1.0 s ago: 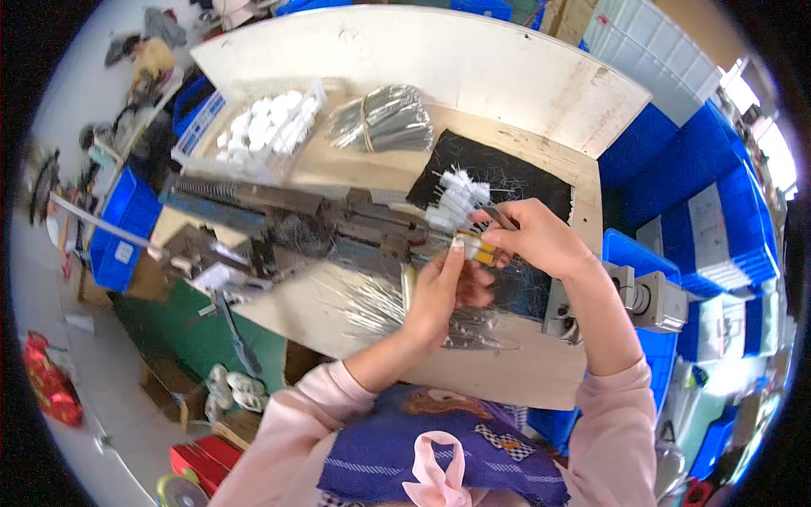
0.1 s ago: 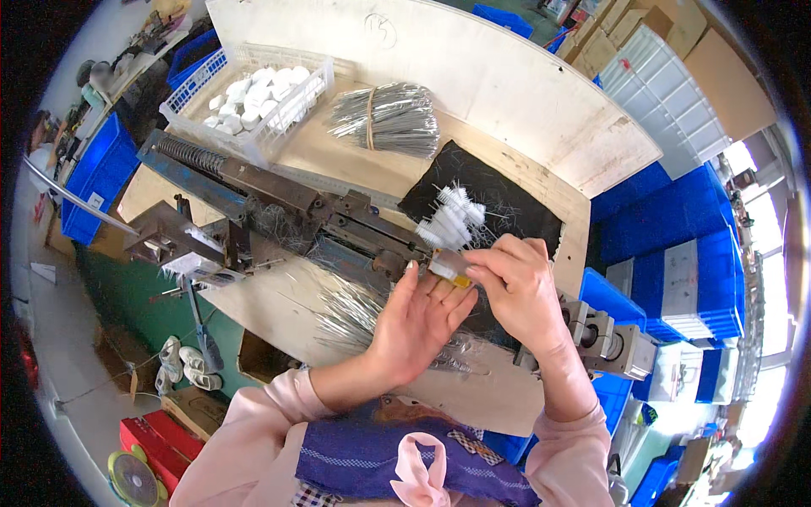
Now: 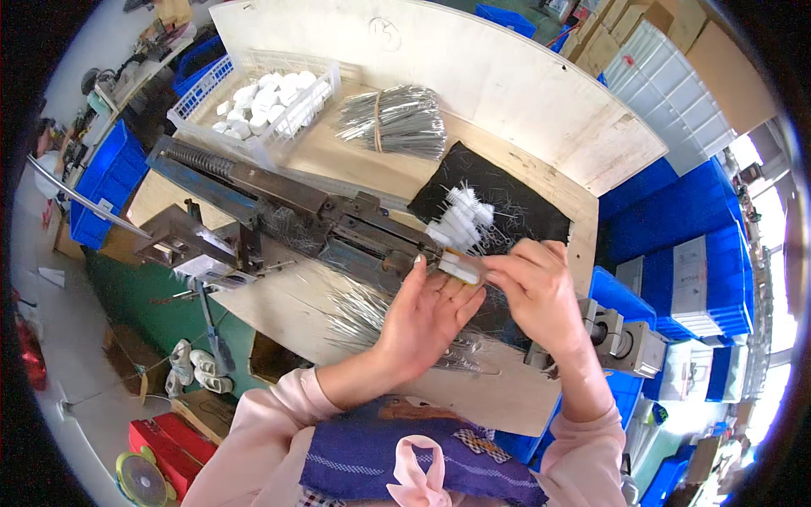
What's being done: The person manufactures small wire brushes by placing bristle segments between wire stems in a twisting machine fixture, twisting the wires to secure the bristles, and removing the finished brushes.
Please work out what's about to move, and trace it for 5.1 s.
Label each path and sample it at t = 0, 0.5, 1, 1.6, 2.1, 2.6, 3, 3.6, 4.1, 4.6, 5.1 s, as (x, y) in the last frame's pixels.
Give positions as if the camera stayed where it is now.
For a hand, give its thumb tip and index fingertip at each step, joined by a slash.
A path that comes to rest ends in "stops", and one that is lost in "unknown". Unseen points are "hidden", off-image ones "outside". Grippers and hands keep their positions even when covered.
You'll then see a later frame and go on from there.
yellow bristle clamp: (456, 274) (458, 275) (451, 263) (467, 289) (459, 296) stops
small flat metal plate: (471, 264) (470, 257) hidden hidden (454, 379) (552, 412) (519, 302) (496, 286) (477, 273) (453, 265) hidden
white bristle wire brush: (459, 270) (461, 269) (453, 270) (472, 271) (472, 271) (472, 271) (474, 270) (485, 220) hidden hidden hidden
pale metal fixture handle: (407, 297) (407, 297) (407, 297) (407, 297) (407, 297) (407, 297) (419, 311) (328, 280) (328, 280) (405, 292) (422, 313)
blue-gray cutter lever: (215, 338) (215, 338) (215, 338) (215, 338) (189, 321) (215, 351) (215, 351) (215, 351) (215, 351) (215, 351) (193, 309)
thin wire stem: hidden hidden hidden hidden hidden hidden hidden (459, 343) (463, 321) (467, 298) (470, 275)
left hand: (421, 257)/(470, 254) (413, 247)/(473, 257) (401, 252)/(458, 264) (449, 290)/(458, 289) (195, 330)/(157, 304) (460, 433)/(478, 334) (420, 358)/(424, 357) (426, 352)/(438, 345) (439, 271)/(443, 262) (426, 306)/(438, 301) (200, 323)/(180, 311)
right hand: (497, 276)/(492, 267) (494, 279)/(486, 265) (484, 299)/(484, 257) (451, 379)/(447, 365) (448, 385)/(454, 365) (514, 394)/(532, 390) (527, 303)/(522, 285) (516, 250)/(519, 244) (479, 277)/(475, 265) (458, 272)/(457, 262) (475, 299)/(481, 282)

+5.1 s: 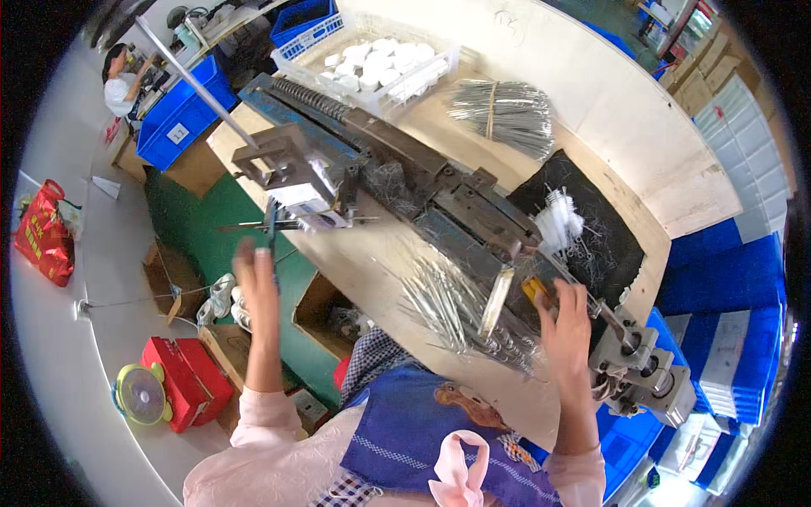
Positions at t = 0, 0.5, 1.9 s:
yellow bristle clamp: (536, 292) (554, 347) (553, 257)
blue-gray cutter lever: (270, 238) (295, 274) (295, 274)
left hand: (270, 255)/(252, 239) (368, 218)/(380, 233) (528, 238)/(577, 271)
right hand: (548, 303)/(558, 287) (565, 344)/(574, 348) (596, 256)/(605, 231)

